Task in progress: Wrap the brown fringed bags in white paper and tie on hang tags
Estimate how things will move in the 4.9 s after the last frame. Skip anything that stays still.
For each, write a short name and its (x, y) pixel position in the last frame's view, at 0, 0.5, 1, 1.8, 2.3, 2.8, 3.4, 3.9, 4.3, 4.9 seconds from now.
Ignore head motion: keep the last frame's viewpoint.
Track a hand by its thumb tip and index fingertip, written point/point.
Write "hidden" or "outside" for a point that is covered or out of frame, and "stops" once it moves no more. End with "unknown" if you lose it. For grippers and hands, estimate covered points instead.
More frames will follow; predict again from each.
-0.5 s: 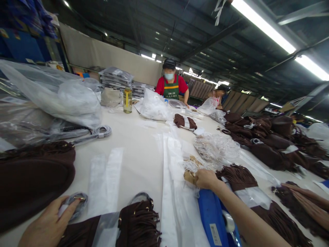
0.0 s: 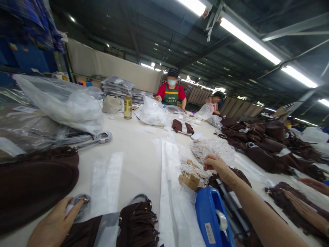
hang tag with clear packet and string: (194, 183) (214, 183) (163, 236) outside outside outside outside outside outside outside
right hand: (205, 161)/(206, 164) (209, 156)/(210, 157) (164, 177)/(168, 180) (157, 213)/(154, 213) outside outside (192, 235)/(180, 229) (198, 241)/(183, 237) (199, 234)/(185, 233) (191, 235)/(171, 240)

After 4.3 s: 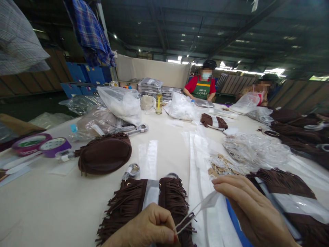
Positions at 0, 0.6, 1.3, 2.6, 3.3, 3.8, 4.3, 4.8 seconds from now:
brown fringed bag with white paper band: (147, 199) (147, 199) (147, 199) (147, 199) (147, 199) (147, 199) (147, 199) (123, 186)
hang tag with clear packet and string: (208, 202) (204, 215) (191, 218) (185, 226) (178, 224) (165, 226) (144, 206) (146, 190)
left hand: (179, 238)/(178, 242) outside (185, 228)/(184, 230) (190, 237)/(185, 235) (179, 233)/(176, 227) (185, 189)/(182, 193) (150, 181)/(149, 186) (131, 175)/(127, 171)
right hand: (226, 194)/(214, 190) (219, 197)/(202, 194) (207, 208)/(198, 210) (229, 184)/(226, 181) (207, 183)/(200, 181) (188, 186)/(181, 177) unknown

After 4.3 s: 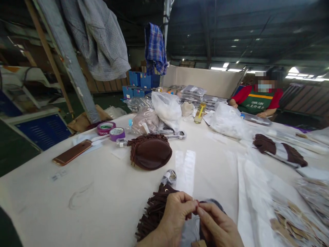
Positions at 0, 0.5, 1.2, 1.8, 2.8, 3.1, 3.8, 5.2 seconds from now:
brown fringed bag with white paper band: (162, 216) (176, 214) (169, 207) (169, 206) (169, 204) (169, 205) (166, 205) (162, 201)
hang tag with clear packet and string: (191, 232) (188, 208) hidden hidden hidden hidden hidden hidden
left hand: (200, 203)/(196, 208) (170, 181)/(166, 176) (169, 171)/(169, 171) (169, 172)/(169, 172) (169, 173)/(169, 171) (169, 173)/(169, 173) stops

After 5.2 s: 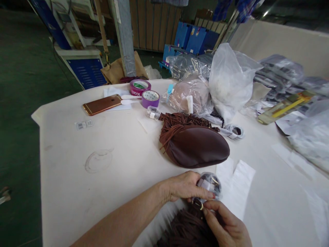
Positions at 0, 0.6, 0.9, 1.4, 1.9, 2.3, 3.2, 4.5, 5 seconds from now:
brown fringed bag with white paper band: (193, 232) (190, 232) (187, 236) (190, 246) stops
left hand: (218, 201)/(213, 194) (212, 195)/(205, 190) (191, 195)/(197, 199) (188, 202)/(190, 207) (185, 203)/(188, 205) (190, 211)/(193, 198) (198, 205)/(203, 212) (190, 200)/(197, 206) (192, 212)/(193, 207)

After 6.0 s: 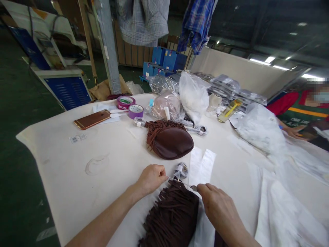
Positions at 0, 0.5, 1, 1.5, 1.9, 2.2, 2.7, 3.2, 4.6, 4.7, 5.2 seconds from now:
brown fringed bag with white paper band: (188, 221) (188, 221) (188, 221) (188, 221) (188, 221) (188, 221) (188, 221) (194, 223) (184, 233) (185, 234) (184, 243)
hang tag with clear packet and string: (195, 189) (179, 202) (178, 202) (170, 188) (162, 180) (146, 169) (157, 179) stops
left hand: (169, 178)/(165, 179) (178, 191)/(172, 195) (172, 193)/(166, 194) (179, 233)/(184, 208) (164, 184)/(164, 181) (146, 170)/(148, 170) (141, 159)/(145, 158) (179, 173)/(173, 175) (179, 201)/(191, 198) (180, 201)/(191, 198) (177, 204)/(187, 204)
right hand: (203, 193)/(196, 195) (181, 189)/(172, 199) (178, 199)/(179, 206) (176, 189)/(175, 196) (181, 192)/(175, 197) (182, 195)/(177, 194) (184, 196)/(180, 190) (172, 216)/(163, 209) (193, 204)/(191, 203) (196, 193)/(191, 191) (193, 205)/(189, 210)

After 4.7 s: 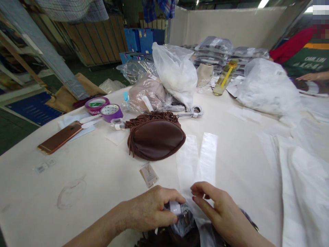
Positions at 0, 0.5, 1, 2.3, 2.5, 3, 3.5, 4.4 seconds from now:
brown fringed bag with white paper band: (198, 237) outside outside outside outside outside outside outside
left hand: (174, 221)/(190, 210) (170, 227)/(184, 222) outside (174, 246)/outside (177, 240)/outside (181, 235)/outside (196, 240)/(189, 235) outside
right hand: (196, 199)/(189, 198) (195, 216)/(190, 226) (194, 226)/(182, 231) (186, 243)/(179, 240) (188, 242)/(183, 239) (189, 233)/(190, 242) (216, 232)/(215, 242) outside

